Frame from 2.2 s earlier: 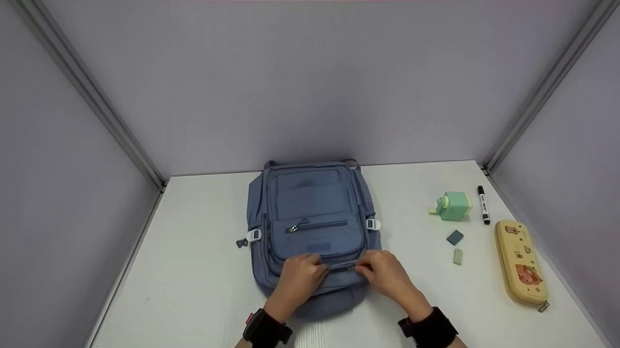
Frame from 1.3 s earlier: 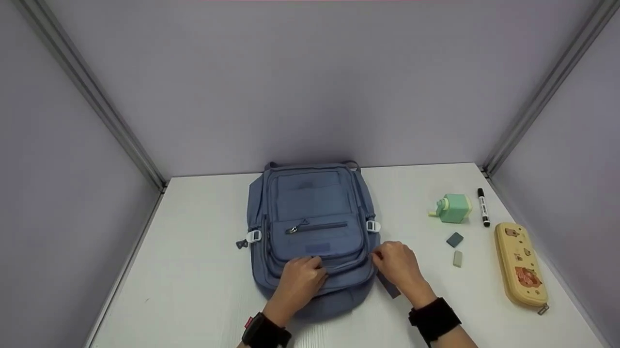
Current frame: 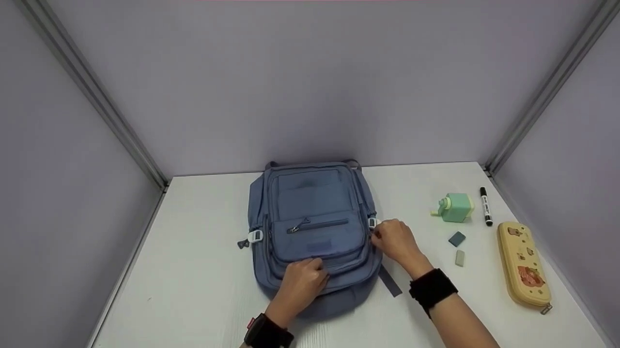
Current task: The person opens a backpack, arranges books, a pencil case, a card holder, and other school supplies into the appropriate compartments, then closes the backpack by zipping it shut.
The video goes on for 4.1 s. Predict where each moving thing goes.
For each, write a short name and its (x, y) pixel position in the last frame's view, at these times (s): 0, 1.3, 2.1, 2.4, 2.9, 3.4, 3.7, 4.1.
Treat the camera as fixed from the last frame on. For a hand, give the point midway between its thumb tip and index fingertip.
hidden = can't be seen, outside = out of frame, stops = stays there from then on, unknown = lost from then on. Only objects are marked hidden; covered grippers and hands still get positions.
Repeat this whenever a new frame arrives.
blue backpack: (314, 238) (315, 238) (315, 239) (315, 239) (317, 244) (321, 254) stops
left hand: (322, 276) (321, 278) (318, 272) (304, 265) (291, 257) (292, 243) (288, 231) (286, 212)
right hand: (374, 238) (371, 210) (329, 261) (336, 253) (347, 243) (354, 229) (347, 213) (342, 198)

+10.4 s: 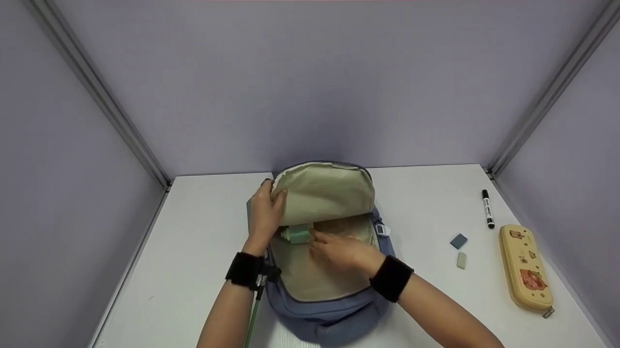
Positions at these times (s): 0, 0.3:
right hand: (314, 249) (330, 248)

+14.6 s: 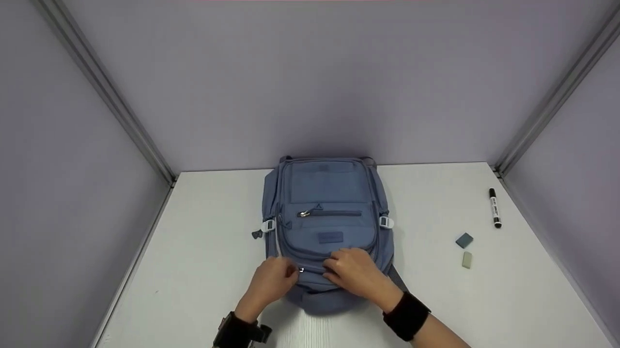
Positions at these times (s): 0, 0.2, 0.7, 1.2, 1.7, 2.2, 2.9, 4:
left hand: (292, 277) (293, 277) (282, 270) (269, 262) (263, 249) (262, 236) (263, 223) (263, 216)

